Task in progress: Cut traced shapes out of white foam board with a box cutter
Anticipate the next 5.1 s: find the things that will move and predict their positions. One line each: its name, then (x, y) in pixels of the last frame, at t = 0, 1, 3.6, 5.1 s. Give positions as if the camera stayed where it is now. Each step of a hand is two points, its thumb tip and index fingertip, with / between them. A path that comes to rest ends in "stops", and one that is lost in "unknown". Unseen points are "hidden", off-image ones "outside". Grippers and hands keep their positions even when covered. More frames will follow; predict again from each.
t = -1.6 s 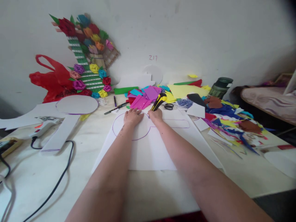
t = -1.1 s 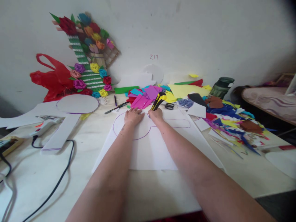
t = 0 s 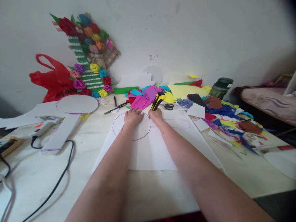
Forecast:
white foam board with traced outline: (155, 138) (155, 138) (149, 140) (147, 145)
yellow and black box cutter: (156, 102) (158, 103) (165, 104) (172, 109)
left hand: (144, 114)/(142, 111) (144, 114)/(142, 110) (134, 120)/(124, 113) (151, 123)/(139, 116)
right hand: (149, 113)/(149, 113) (150, 112)/(149, 113) (156, 108)/(155, 108) (159, 110)/(158, 109)

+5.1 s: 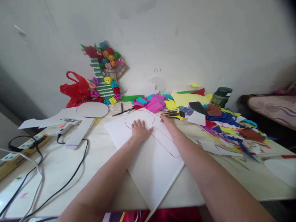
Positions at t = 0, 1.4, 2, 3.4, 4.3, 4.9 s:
white foam board with traced outline: (149, 147) (139, 136) (137, 131) stops
yellow and black box cutter: (173, 115) (166, 111) (161, 108) (157, 106) stops
left hand: (153, 127)/(143, 121) (146, 123)/(138, 117) (143, 119)/(139, 114) unknown
right hand: (162, 116)/(161, 115) (157, 113)/(156, 117) (153, 110)/(153, 113) (148, 111)/(147, 112) stops

